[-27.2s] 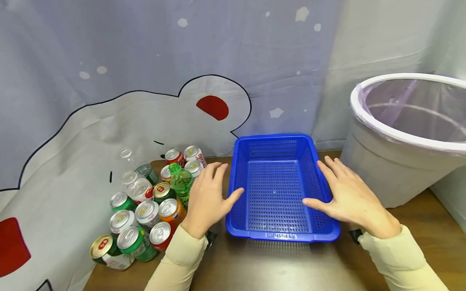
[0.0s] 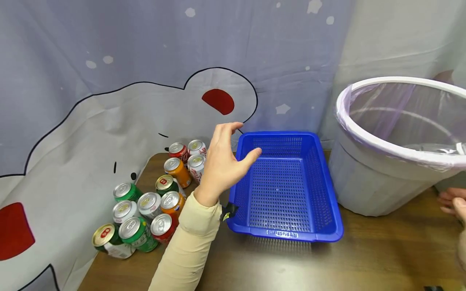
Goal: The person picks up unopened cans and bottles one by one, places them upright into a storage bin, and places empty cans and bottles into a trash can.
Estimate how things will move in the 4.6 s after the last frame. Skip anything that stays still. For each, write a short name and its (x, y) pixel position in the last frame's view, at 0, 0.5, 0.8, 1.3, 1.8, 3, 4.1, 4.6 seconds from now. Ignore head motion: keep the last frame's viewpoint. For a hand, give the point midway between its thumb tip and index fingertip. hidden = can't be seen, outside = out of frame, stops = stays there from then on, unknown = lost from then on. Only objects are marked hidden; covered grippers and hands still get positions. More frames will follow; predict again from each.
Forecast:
blue plastic basket: (280, 187) (280, 187) (280, 187) (280, 187) (280, 186) (284, 207) stops
white and silver drink can: (197, 168) (199, 167) (200, 166) (201, 166) (201, 166) (201, 166) (208, 161) (219, 149)
left hand: (250, 137) (213, 141) (207, 148) (201, 156) (200, 158) (200, 163) (206, 157) (218, 145)

